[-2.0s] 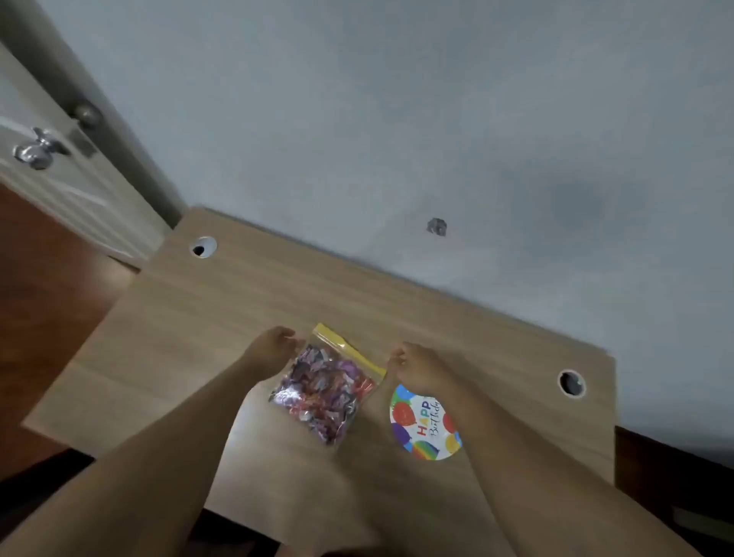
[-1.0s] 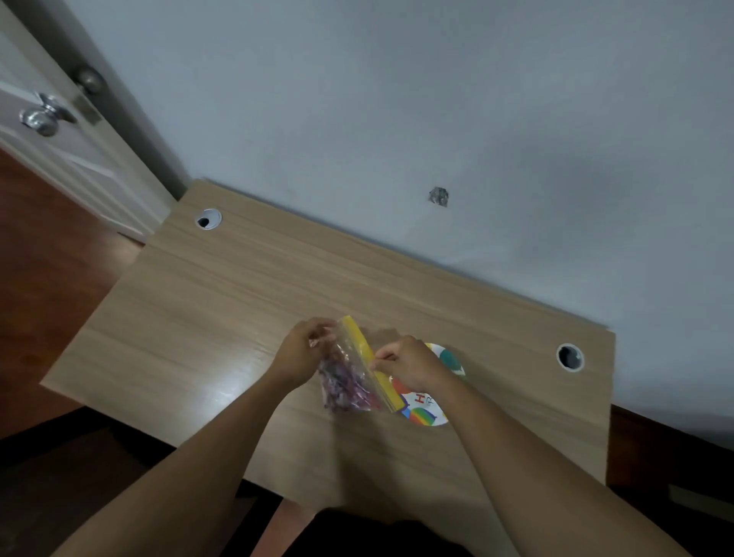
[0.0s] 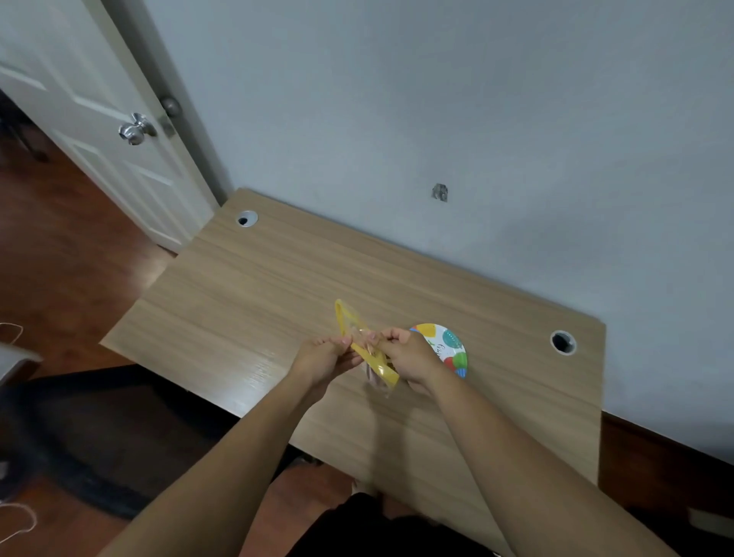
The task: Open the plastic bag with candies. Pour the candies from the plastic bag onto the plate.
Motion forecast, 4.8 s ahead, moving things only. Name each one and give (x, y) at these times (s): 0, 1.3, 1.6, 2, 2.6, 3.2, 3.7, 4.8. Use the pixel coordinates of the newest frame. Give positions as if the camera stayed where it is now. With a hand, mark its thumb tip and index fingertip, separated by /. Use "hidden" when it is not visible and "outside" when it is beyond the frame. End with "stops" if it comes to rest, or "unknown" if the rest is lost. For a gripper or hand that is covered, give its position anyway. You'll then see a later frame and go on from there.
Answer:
clear zip bag of candies with yellow seal: (366, 349) (404, 348) (427, 347) (436, 356) (424, 386) (422, 394) (423, 397) (424, 401)
left hand: (348, 340)/(357, 349) (382, 352)/(395, 316) (398, 325)/(398, 344) (418, 339)/(431, 340) (414, 365)/(415, 370) (413, 370)/(411, 386) (415, 374)/(413, 388) (419, 383)/(421, 394)
right hand: (364, 332)/(369, 346) (428, 321)/(435, 319) (489, 294)/(462, 308) (468, 347)/(441, 356) (432, 392)/(432, 387) (436, 398)/(436, 393) (436, 399)/(433, 396) (439, 405)/(442, 415)

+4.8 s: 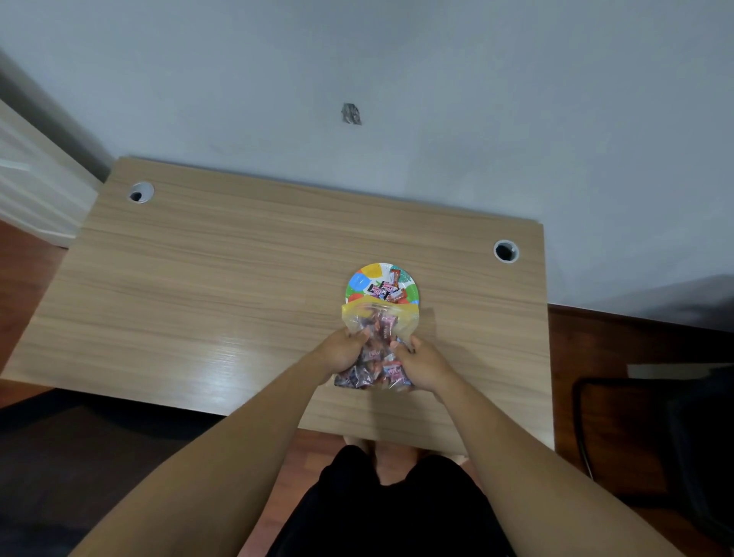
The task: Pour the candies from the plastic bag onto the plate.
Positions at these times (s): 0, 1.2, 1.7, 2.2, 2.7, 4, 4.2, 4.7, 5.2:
left hand: (369, 328)/(375, 338) (373, 333)/(373, 344) (378, 334)/(373, 341) (379, 344)/(372, 349) (378, 348)/(377, 339) stops

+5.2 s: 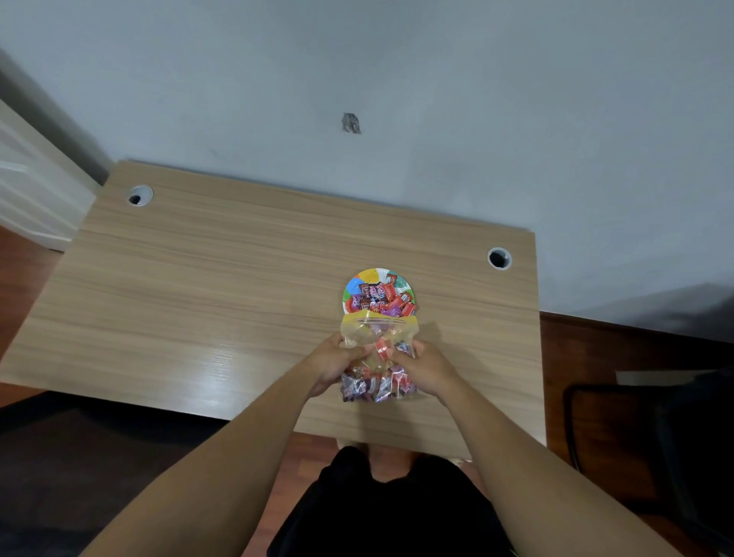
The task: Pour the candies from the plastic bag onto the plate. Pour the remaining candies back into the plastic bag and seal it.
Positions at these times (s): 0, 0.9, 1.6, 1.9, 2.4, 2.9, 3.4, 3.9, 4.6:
clear zip bag of candies with yellow seal: (380, 356) (378, 354) (376, 348) (373, 330) (370, 276) (374, 277) (353, 284) (338, 275) (327, 261)
left hand: (371, 349)/(366, 340) (372, 350)/(365, 335) (360, 318)/(363, 322) (351, 316)/(345, 321) (327, 262)/(331, 263) (324, 246)/(329, 248) (324, 251)/(323, 249) (317, 239)/(317, 235) (304, 220)/(303, 224)
right hand: (387, 347)/(392, 348) (388, 350)/(392, 341) (388, 346)/(391, 357) (398, 313)/(400, 344) (401, 284)/(401, 287) (406, 275)/(405, 275) (388, 270)/(400, 247) (332, 244)/(345, 246) (305, 224)/(323, 234)

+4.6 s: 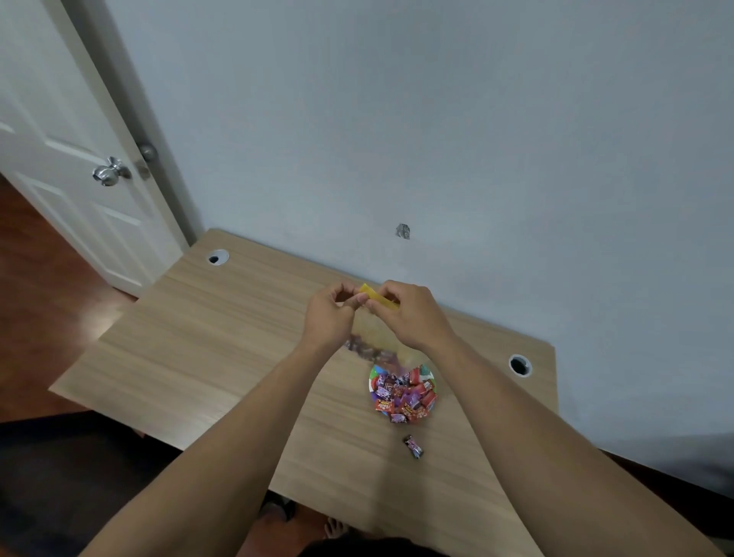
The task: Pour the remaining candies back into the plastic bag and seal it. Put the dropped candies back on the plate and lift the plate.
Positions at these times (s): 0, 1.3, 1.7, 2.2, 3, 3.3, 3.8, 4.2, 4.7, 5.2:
clear zip bag of candies with yellow seal: (376, 333) (334, 323) (342, 319) (356, 330) (330, 325) (330, 330) (328, 344) (325, 379) (329, 361) (329, 361)
left hand: (363, 297)/(361, 301) (287, 278)/(290, 281) (308, 280)/(311, 286) (334, 290)/(337, 293) (281, 282)/(283, 287) (283, 281)/(284, 286) (283, 313)/(286, 318) (282, 346)/(283, 351) (332, 355)/(336, 348) (413, 423)/(409, 405)
right hand: (367, 300)/(378, 310) (349, 311)/(360, 317) (370, 327)/(384, 328) (349, 304)/(364, 316) (346, 324)/(367, 332) (354, 322)/(382, 339) (371, 349)/(376, 360) (381, 369)/(378, 383) (419, 441)/(426, 440) (412, 451)/(420, 445)

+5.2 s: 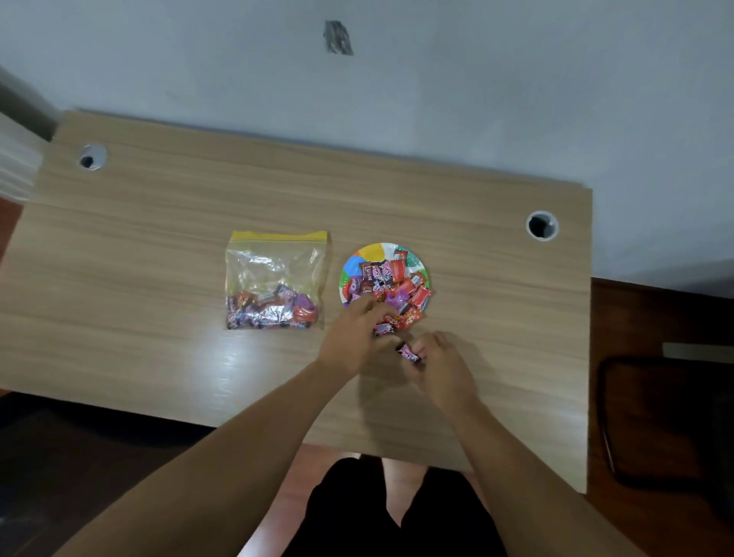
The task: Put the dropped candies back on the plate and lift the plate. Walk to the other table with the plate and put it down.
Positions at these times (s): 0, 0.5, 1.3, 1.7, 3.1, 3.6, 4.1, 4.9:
colorful birthday paper plate: (384, 287) (384, 287) (386, 282) (388, 282) (395, 300) (396, 310) (426, 307) (605, 463)
small dark wrapped candy: (409, 354) (431, 332) hidden hidden hidden hidden hidden hidden
left hand: (398, 338)/(392, 315) (398, 324)/(401, 306) (390, 332)/(351, 272) (385, 319)/(349, 268) (373, 310)/(358, 304) (359, 308)/(359, 311) (387, 304)/(386, 307) (603, 479)/(594, 471)
right hand: (403, 364)/(413, 355) (427, 345)/(434, 336) (396, 303)/(422, 264) (404, 315)/(425, 266) (427, 310)/(434, 308) (433, 315)/(439, 314) (474, 327)/(480, 325) outside

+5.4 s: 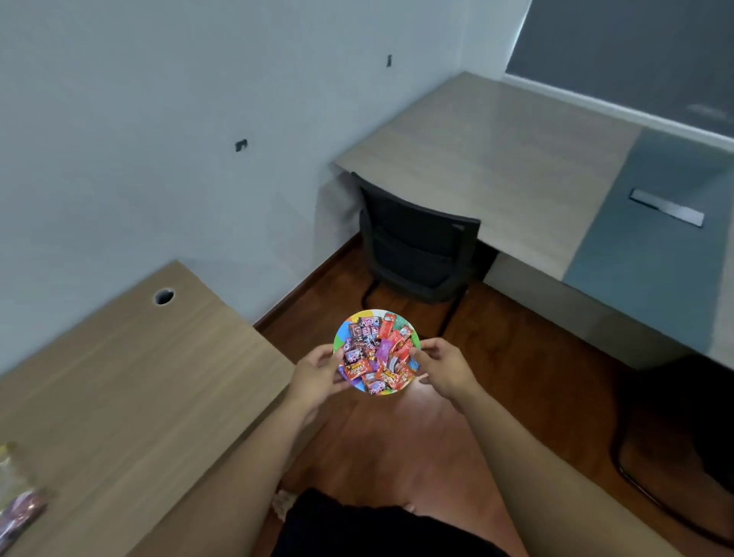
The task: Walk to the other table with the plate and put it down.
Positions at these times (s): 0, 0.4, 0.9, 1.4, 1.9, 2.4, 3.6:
colorful birthday paper plate: (377, 351) (483, 349) (576, 319) (639, 260) (685, 229) (725, 200) (677, 199)
left hand: (342, 351)/(346, 352) (450, 335)/(450, 336) (548, 298)/(546, 300) (612, 240)/(611, 246) (662, 210)/(660, 217) (702, 183)/(703, 190) (655, 189)/(656, 194)
right hand: (412, 346)/(414, 351) (518, 357)/(523, 361) (608, 332)/(613, 339) (672, 275)/(674, 284) (712, 242)/(715, 249) outside (699, 204)/(697, 213)

